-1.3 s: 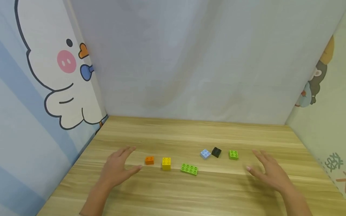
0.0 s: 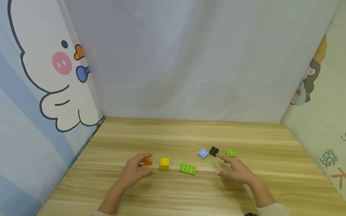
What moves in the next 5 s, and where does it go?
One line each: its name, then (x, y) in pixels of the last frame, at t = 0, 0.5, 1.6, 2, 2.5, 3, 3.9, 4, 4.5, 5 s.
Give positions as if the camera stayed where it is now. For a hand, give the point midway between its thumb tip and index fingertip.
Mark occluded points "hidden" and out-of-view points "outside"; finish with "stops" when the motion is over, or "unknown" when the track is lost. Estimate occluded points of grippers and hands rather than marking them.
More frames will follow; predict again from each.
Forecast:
yellow square toy brick: (164, 164) (164, 164) (166, 164) (166, 164) (168, 164) (178, 168) (191, 172) stops
long green toy plate: (187, 169) (187, 169) (189, 169) (188, 169) (191, 168) (199, 167) (211, 163) (212, 162) (210, 162) (199, 164)
left hand: (153, 159) (158, 160) (163, 161) (162, 160) (165, 160) (175, 164) (186, 167) stops
right hand: (211, 160) (203, 161) (192, 165) (190, 168) (191, 166) (198, 163) (211, 161) (212, 161) (210, 160) (201, 161)

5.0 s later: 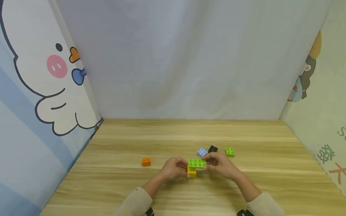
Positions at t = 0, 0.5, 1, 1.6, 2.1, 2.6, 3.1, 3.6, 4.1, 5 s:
long green toy plate: (197, 164) (194, 166) (192, 167) stops
right hand: (199, 160) (195, 162) (192, 164) (192, 164) stops

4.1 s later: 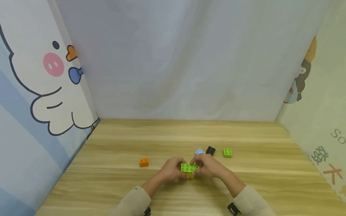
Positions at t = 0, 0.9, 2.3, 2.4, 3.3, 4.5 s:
right hand: (189, 166) (189, 166) (189, 167) (189, 166) (192, 160) (207, 155)

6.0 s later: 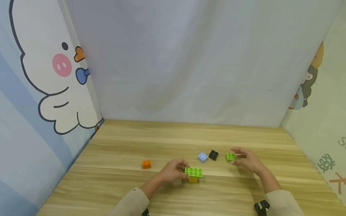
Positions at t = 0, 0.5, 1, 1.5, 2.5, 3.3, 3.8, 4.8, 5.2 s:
green square toy brick: (230, 157) (230, 157) (231, 157) (231, 155) (225, 160) (216, 162) (210, 163) (199, 168) (196, 168)
right hand: (227, 153) (227, 154) (227, 155) (227, 153) (220, 159) (212, 159) (206, 160) (195, 163) (193, 164)

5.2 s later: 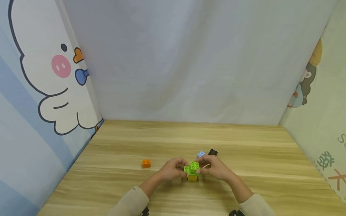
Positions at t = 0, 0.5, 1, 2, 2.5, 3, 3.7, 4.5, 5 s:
right hand: (192, 163) (191, 164) (190, 166) (190, 167) (191, 168) (191, 168) (202, 163) (214, 155) (213, 152)

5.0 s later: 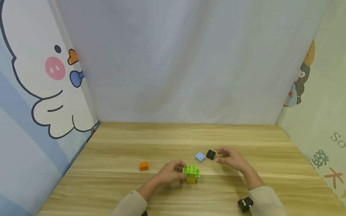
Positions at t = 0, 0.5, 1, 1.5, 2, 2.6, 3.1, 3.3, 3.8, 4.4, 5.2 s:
black square toy brick: (211, 154) (211, 154) (211, 154) (211, 152) (212, 153) (209, 156) (205, 159) (203, 161) (197, 164) (193, 165) (192, 167)
right hand: (211, 152) (209, 151) (208, 154) (208, 151) (209, 151) (205, 155) (201, 157) (200, 158) (195, 160) (190, 162) (189, 164)

